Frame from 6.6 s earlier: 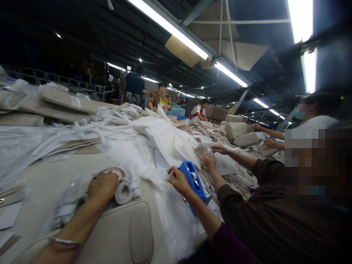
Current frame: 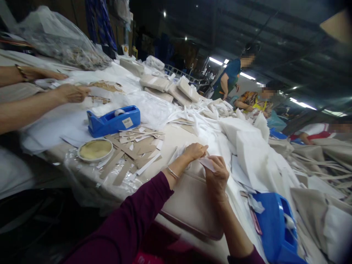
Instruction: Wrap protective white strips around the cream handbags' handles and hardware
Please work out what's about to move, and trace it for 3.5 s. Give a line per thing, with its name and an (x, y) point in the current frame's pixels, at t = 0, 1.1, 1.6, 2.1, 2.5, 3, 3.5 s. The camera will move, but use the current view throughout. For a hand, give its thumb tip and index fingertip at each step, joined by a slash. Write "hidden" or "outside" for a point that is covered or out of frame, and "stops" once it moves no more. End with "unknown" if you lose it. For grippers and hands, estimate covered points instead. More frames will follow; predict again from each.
white protective strip: (208, 164) (199, 182) (191, 208) (179, 242) (171, 246) (171, 248) (189, 190)
left hand: (208, 147)/(206, 154) (212, 164)/(211, 167) (192, 206)/(202, 201) (188, 212)/(201, 202) (189, 210)/(201, 198) (179, 211)/(195, 208) (174, 206)/(186, 200)
right hand: (206, 162)/(200, 162) (180, 215)/(180, 198) (199, 261)/(191, 239) outside/(167, 263) outside outside (193, 182)/(193, 187)

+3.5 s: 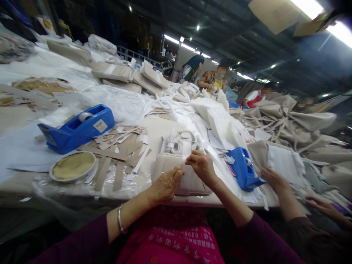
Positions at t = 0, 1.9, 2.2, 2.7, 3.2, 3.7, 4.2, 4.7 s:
white protective strip: (186, 167) hidden (211, 163) (205, 163) (194, 167) (193, 164) (196, 158) (196, 158)
piece of clear tape: hidden hidden (270, 185) (252, 181) (185, 157) (183, 156) (189, 157) hidden
right hand: (187, 160)/(187, 164) (281, 175)/(275, 171) (270, 189)/(265, 189) (256, 184)/(255, 191) (190, 158)/(190, 160) (188, 158)/(186, 157) (192, 142)/(193, 140) (186, 162)/(184, 153)

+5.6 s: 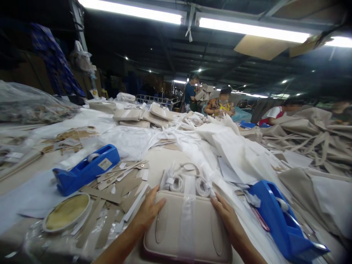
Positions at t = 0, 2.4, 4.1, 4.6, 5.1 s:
cream handbag: (187, 220) hidden hidden hidden (191, 243)
small hang tag with string: hidden hidden hidden (51, 131) (136, 139)
left hand: (164, 198)/(160, 186) (67, 144)/(62, 146) (49, 129)/(51, 132) (54, 119)/(48, 115) (153, 130)/(155, 125)

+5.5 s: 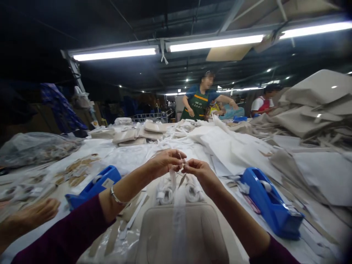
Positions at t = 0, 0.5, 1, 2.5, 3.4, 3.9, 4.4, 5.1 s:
small hang tag with string: (181, 177) (223, 192) (226, 201) (208, 231) (209, 169) (193, 172) (187, 174) (185, 172)
left hand: (185, 164)/(186, 158) (203, 168)/(204, 165) (210, 184)/(221, 177) (220, 184)/(224, 173) (182, 171)/(184, 169) (184, 183)/(187, 178) (184, 186)/(185, 182) (180, 180)/(177, 173)
right hand: (184, 167)/(184, 169) (225, 174)/(222, 176) (248, 185)/(244, 189) (213, 219)/(205, 198) (192, 154)/(193, 157) (188, 175)/(187, 176) (184, 174)/(186, 173) (187, 169)/(190, 170)

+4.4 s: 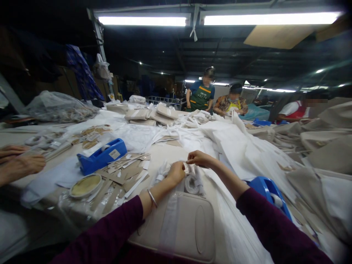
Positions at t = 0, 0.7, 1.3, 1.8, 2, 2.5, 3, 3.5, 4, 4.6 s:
small hang tag with string: (191, 165) (190, 163) (185, 166) (186, 165) (184, 167) (199, 161) (196, 166) (194, 153) hidden hidden
left hand: (185, 175)/(187, 172) (183, 169)/(181, 162) (182, 165)/(179, 159) (180, 165)/(182, 158) (176, 166)/(179, 168) (187, 165)/(193, 164) (189, 169)/(192, 171) (173, 158)/(179, 158) (174, 165)/(176, 167) (145, 183)/(146, 176)
right hand: (187, 164)/(190, 164) (193, 160)/(195, 163) (191, 167)/(189, 164) (189, 166)/(190, 166) (197, 170)/(192, 165) (200, 165)/(197, 164) (198, 166)/(194, 167) (194, 155)/(195, 158) (186, 167)/(186, 166) (222, 197)/(218, 193)

